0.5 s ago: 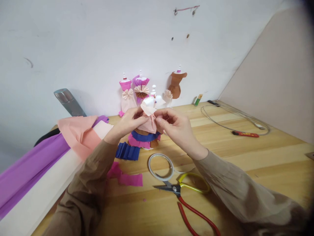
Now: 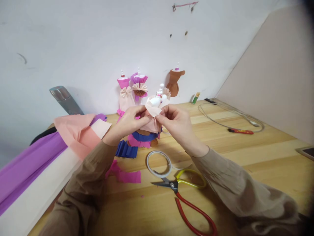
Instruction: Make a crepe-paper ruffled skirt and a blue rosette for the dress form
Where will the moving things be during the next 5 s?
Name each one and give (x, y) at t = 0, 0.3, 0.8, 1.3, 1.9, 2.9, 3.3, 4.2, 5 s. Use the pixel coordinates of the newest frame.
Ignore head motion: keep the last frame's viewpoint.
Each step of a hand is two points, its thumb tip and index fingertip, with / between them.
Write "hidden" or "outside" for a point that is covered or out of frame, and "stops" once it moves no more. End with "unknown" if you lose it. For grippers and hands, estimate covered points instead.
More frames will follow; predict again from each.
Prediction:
left hand: (152, 117)/(153, 117) (151, 117)/(154, 117) (151, 115)/(147, 118) (151, 116)/(153, 115) (153, 111)/(154, 111) (155, 111)/(155, 112) (155, 112)/(154, 114) (152, 113)/(152, 115) (150, 110)/(152, 104)
right hand: (155, 116)/(160, 118) (157, 116)/(161, 119) (155, 118)/(153, 121) (162, 115)/(157, 116) (158, 118)/(155, 116) (158, 113)/(156, 117) (160, 112)/(159, 116) (157, 113)/(157, 118) (157, 114)/(154, 117)

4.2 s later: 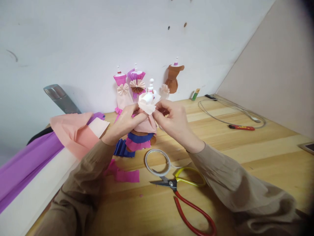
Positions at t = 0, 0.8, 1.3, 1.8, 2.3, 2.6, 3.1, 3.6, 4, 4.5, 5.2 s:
dress form with tiered ruffled skirt: (145, 121) (145, 118) (145, 118) (146, 118) (146, 116) (146, 117) (143, 118) (139, 118) (137, 117) (142, 119) (146, 119)
left hand: (148, 111)/(148, 113) (146, 108)/(148, 101) (147, 108)/(149, 102) (147, 111)/(150, 100) (151, 122)/(153, 99) (152, 115)/(150, 100) (147, 125)/(149, 103) (138, 109)/(143, 105) (134, 105)/(137, 107) (135, 110)/(136, 113) (148, 113)/(148, 107)
right hand: (153, 111)/(153, 115) (153, 111)/(151, 115) (154, 111)/(148, 113) (154, 111)/(145, 112) (150, 112)/(147, 111) (152, 114)/(146, 113) (151, 115)/(147, 114) (147, 120)/(144, 124) (145, 118)/(140, 111) (142, 120)/(142, 111) (150, 124)/(147, 107)

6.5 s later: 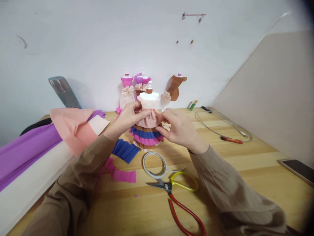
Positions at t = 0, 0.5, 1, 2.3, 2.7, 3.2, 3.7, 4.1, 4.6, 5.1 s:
left hand: (154, 111)/(151, 108) (153, 111)/(150, 108) (152, 110)/(149, 109) (152, 110)/(149, 112) (153, 111)/(149, 112) (153, 112)/(150, 110) (150, 128)/(145, 119) (154, 127)/(151, 115) (153, 125)/(149, 117) (150, 116)/(148, 114)
right hand: (157, 125)/(159, 124) (162, 121)/(157, 123) (161, 122)/(160, 128) (156, 128)/(153, 132) (154, 128)/(150, 132) (156, 134)/(157, 138) (162, 124)/(162, 131) (159, 120)/(159, 118) (163, 120)/(161, 114) (161, 119)/(158, 117)

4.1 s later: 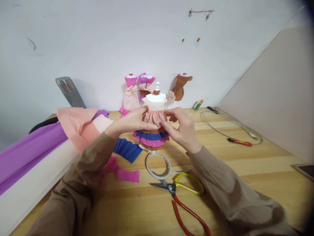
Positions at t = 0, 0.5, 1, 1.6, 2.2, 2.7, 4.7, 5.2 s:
dress form with tiered ruffled skirt: (154, 120) (155, 120) (156, 121) (155, 122) (184, 86) (172, 96) (156, 120) (156, 120)
scissors with red and yellow handles: (176, 190) (176, 190) (176, 190) (176, 190) (176, 190) (176, 190) (176, 190) (179, 197)
left hand: (158, 127)/(155, 115) (157, 125)/(154, 117) (155, 116)/(153, 114) (125, 100)/(123, 107) (127, 85)/(126, 101) (129, 88)/(129, 102) (149, 179)/(147, 188) (150, 180)/(155, 184)
right hand: (164, 121)/(164, 118) (167, 120)/(166, 114) (165, 119)/(162, 117) (151, 116)/(151, 109) (183, 75)/(187, 79) (172, 85)/(175, 89) (182, 192)/(178, 183) (189, 211)/(173, 188)

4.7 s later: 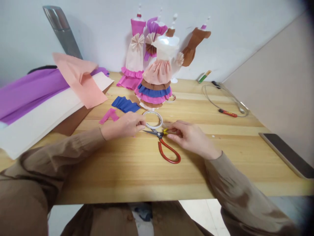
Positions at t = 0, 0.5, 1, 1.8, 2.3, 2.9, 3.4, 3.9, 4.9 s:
roll of white tape: (152, 119) (152, 124) (150, 123) (150, 124) (151, 125) (152, 123) (154, 131) (161, 122) (165, 141)
scissors with red and yellow handles: (163, 136) (164, 140) (167, 143) (170, 149) (170, 153) (177, 153) (182, 130) stops
left hand: (144, 123)/(141, 129) (144, 126)/(147, 130) (148, 128)/(144, 133) (148, 129)/(144, 134) (149, 132)/(144, 134) (148, 129)/(145, 132) (146, 133)/(142, 137) (143, 117)/(147, 115) (156, 147)/(151, 154)
right hand: (168, 135)/(166, 130) (170, 146)/(161, 134) (172, 150)/(162, 137) (179, 155)/(160, 142) (176, 160)/(163, 150) (186, 158)/(172, 148) (187, 134)/(184, 131) (169, 131)/(166, 134) (171, 144)/(168, 145)

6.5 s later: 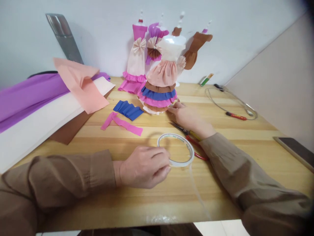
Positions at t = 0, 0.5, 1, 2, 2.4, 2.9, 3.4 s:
roll of white tape: (176, 150) (172, 143) (169, 140) (160, 130) (170, 135) (167, 131) (163, 125)
scissors with red and yellow handles: (188, 134) (188, 134) (188, 134) (188, 134) (188, 134) (190, 135) (196, 138)
left hand: (169, 164)/(165, 172) (164, 155)/(162, 163) (163, 150)/(160, 158) (155, 140)/(153, 148) (157, 145)/(155, 153) (158, 139)/(155, 148) (156, 134)/(155, 139)
right hand: (173, 114)/(167, 110) (186, 107)/(192, 117) (181, 114)/(189, 123) (190, 121)/(198, 128) (203, 123)/(200, 117) (194, 141)/(190, 130) (202, 146)/(194, 135)

